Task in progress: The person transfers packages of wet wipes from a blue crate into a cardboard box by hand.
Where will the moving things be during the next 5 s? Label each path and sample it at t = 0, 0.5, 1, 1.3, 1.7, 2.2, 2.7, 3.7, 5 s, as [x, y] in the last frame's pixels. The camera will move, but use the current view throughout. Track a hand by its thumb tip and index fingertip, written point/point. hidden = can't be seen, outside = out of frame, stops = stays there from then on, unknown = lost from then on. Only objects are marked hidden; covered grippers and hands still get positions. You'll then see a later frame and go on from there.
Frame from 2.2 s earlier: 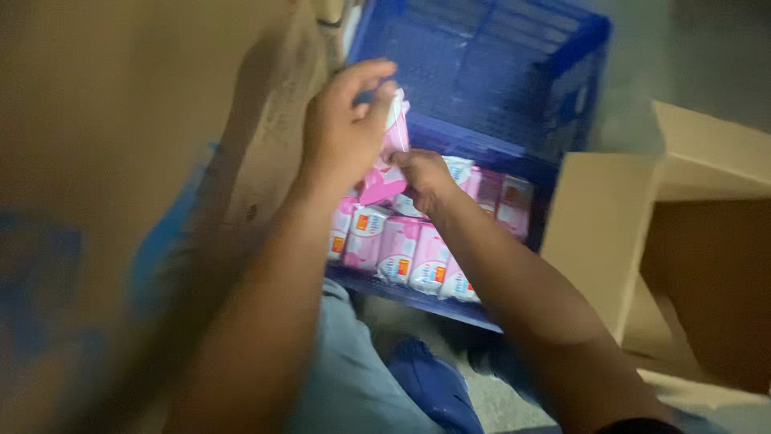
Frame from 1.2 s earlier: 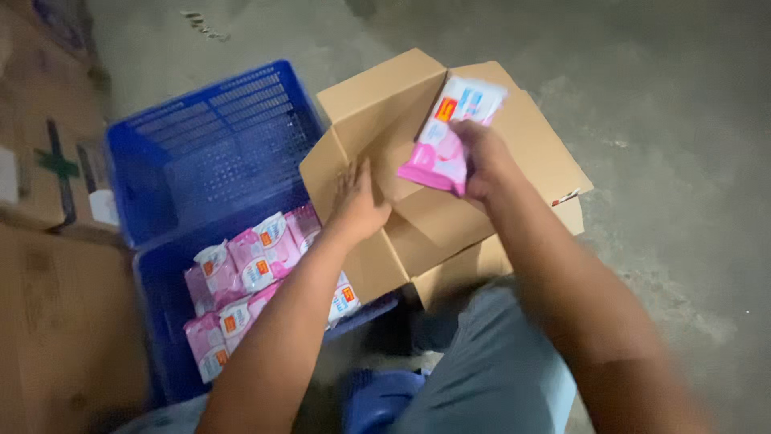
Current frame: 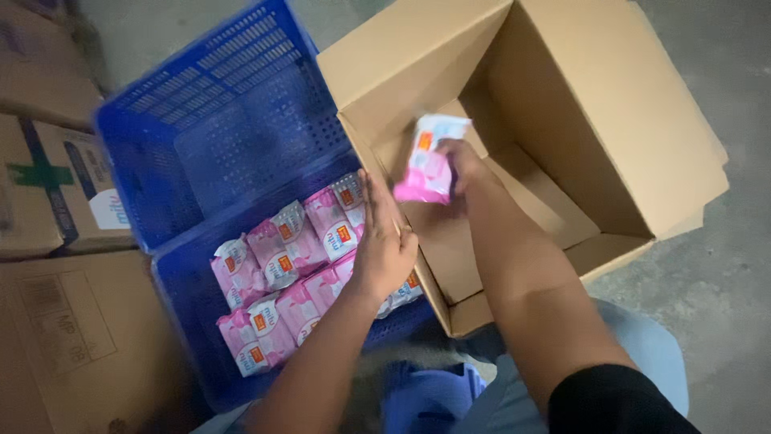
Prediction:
pink wet wipes pack: [431, 159] [418, 151] [417, 149] [425, 146] [422, 171] [417, 185] stops
pink wet wipes pack: [240, 271] [240, 271] [240, 271] [240, 271] [240, 271] [240, 271] [240, 271] [240, 271] [258, 260]
left hand: [398, 234]/[367, 179] [402, 235]/[371, 180] [403, 233]/[370, 179] [403, 234]/[369, 177] [406, 231]/[373, 174] [405, 233]/[374, 176] [405, 231]/[374, 175] [402, 233]/[372, 178] [264, 270]/[264, 275]
right hand: [436, 152]/[431, 154] [404, 156]/[421, 162] [412, 151]/[422, 158] [429, 140]/[432, 144] [419, 165]/[424, 166] [483, 186]/[493, 166] [505, 230]/[525, 208] [486, 165]/[476, 177] [277, 287]/[277, 283]

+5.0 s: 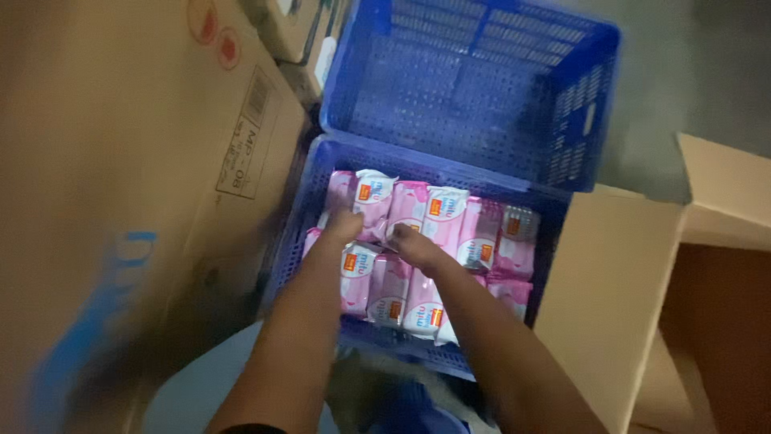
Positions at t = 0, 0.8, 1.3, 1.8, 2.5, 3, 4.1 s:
pink wet wipes pack: [372, 204] [414, 192] outside [687, 289] [611, 264] [624, 269] hidden
pink wet wipes pack: [407, 209] [407, 209] [407, 209] [407, 209] [407, 209] hidden [394, 223]
open cardboard box: [687, 313] [687, 313] [687, 313] [697, 338] [689, 344] [694, 332] [694, 332]
left hand: [367, 215]/[356, 216] [409, 228]/[408, 194] outside/[757, 296] [672, 364]/[688, 308] [671, 360]/[690, 310] [623, 301]/[626, 267] [392, 234]/[379, 229]
right hand: [387, 246]/[384, 240] [426, 215]/[440, 192] outside [696, 308]/[680, 307] [607, 273]/[618, 257] [626, 288]/[629, 281] [424, 253]/[428, 241]

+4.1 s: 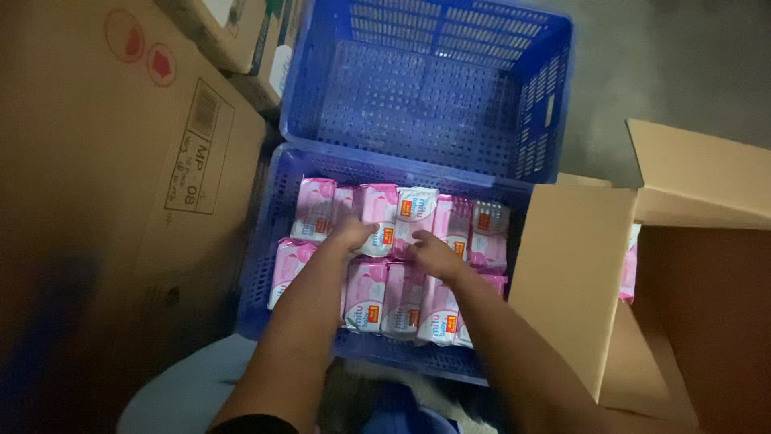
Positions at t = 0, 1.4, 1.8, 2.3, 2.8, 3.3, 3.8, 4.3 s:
pink wet wipes pack: [378, 219] [721, 286] [660, 262] [666, 268] [678, 265] stops
open cardboard box: [675, 295] [675, 312] [688, 316] [690, 314] [685, 312] [692, 319] [700, 318] [713, 323]
left hand: [376, 230]/[364, 227] [629, 332]/[623, 262] [642, 337]/[633, 260] [638, 333]/[633, 257] [630, 327]/[628, 256] [624, 329]/[623, 256] [633, 337]/[628, 259] [638, 335]/[633, 260]
right hand: [409, 246]/[413, 234] [706, 283]/[756, 277] [672, 266]/[687, 259] [650, 291]/[653, 283] [658, 321]/[653, 313] [637, 401]/[647, 392] [646, 413]/[651, 409] [629, 399]/[651, 403]

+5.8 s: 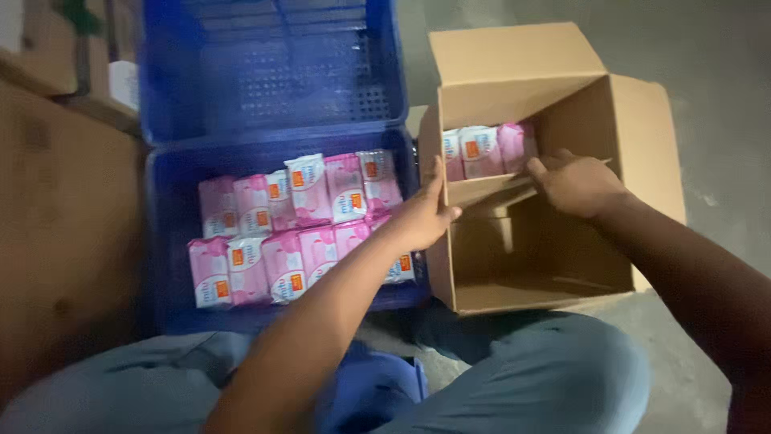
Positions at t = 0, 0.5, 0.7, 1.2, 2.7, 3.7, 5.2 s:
pink wet wipes pack: [308, 190] [306, 180] [311, 188] [316, 192] [715, 84] [513, 169] [455, 158]
open cardboard box: [536, 193] [533, 186] [533, 186] [533, 186] [534, 196] [547, 192] [516, 184]
left hand: [459, 208]/[440, 158] [333, 195]/[329, 180] [294, 195]/[288, 195] [309, 203]/[303, 200] [488, 162]/[492, 141] [487, 229]/[496, 212] [303, 191]/[299, 183]
right hand: [549, 178]/[537, 165] [503, 180]/[511, 139] [415, 223]/[412, 179] [359, 237]/[356, 215] [719, 94]/[718, 73] [518, 179]/[517, 166] [355, 148]/[358, 124]

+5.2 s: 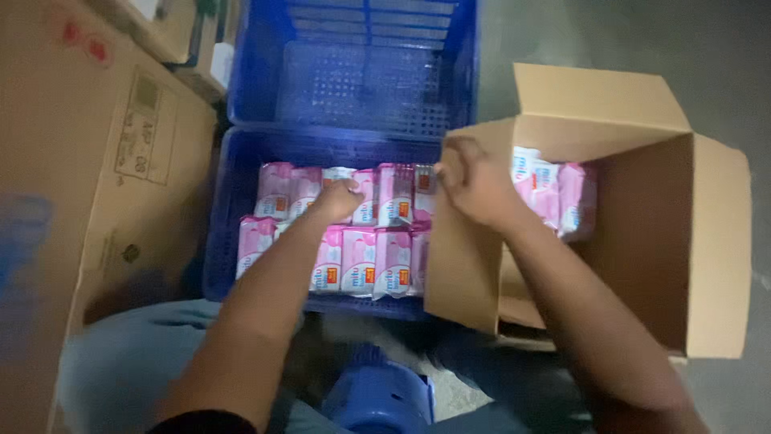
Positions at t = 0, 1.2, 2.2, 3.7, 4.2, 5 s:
pink wet wipes pack: [395, 195] [340, 154] [587, 200] [559, 206] stops
open cardboard box: [596, 229] [611, 230] [636, 248] [610, 240] [613, 243] [613, 236]
left hand: [363, 195]/[359, 187] [317, 149]/[319, 142] [527, 214]/[521, 154] [503, 201]/[503, 172] [395, 226]/[398, 226] [438, 208]/[428, 203]
right hand: [440, 165]/[446, 143] [409, 173]/[401, 165] [585, 209]/[592, 203] [550, 159]/[562, 149] [455, 222]/[458, 212] [457, 209]/[461, 209]

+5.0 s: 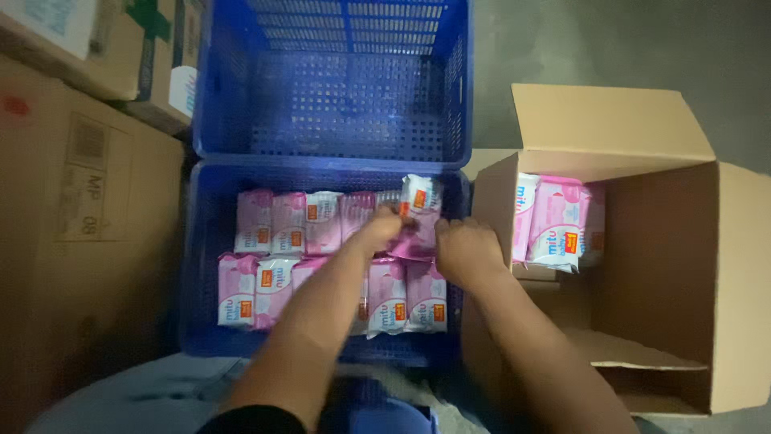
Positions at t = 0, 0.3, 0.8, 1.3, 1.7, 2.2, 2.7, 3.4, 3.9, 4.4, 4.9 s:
pink wet wipes pack: [418, 217] [365, 207] [539, 217] [667, 251] [598, 220] [596, 219] [579, 219] stops
pink wet wipes pack: [236, 289] [236, 289] [236, 289] [236, 289] [236, 289] [236, 289] [236, 289] [236, 289] [226, 291] [215, 293] [226, 294]
open cardboard box: [614, 271] [618, 281] [682, 356] [588, 274] [581, 280] [567, 253] stops
left hand: [424, 230]/[413, 223] [361, 217]/[367, 185] [524, 241]/[506, 183] [540, 338]/[543, 302] [548, 387]/[548, 386] [539, 260]/[548, 246] [516, 244]/[521, 216] [241, 272]/[237, 250] [255, 251]/[253, 250] [203, 260]/[206, 257] [215, 257]/[202, 264]
right hand: [442, 243]/[447, 241] [425, 233]/[427, 224] [480, 287]/[539, 185] [653, 247]/[659, 250] [581, 239]/[636, 222] [594, 241]/[616, 222] [607, 241]/[613, 236] [321, 324]/[321, 296] [304, 319]/[308, 298] [291, 312]/[299, 289] [293, 309]/[301, 287]

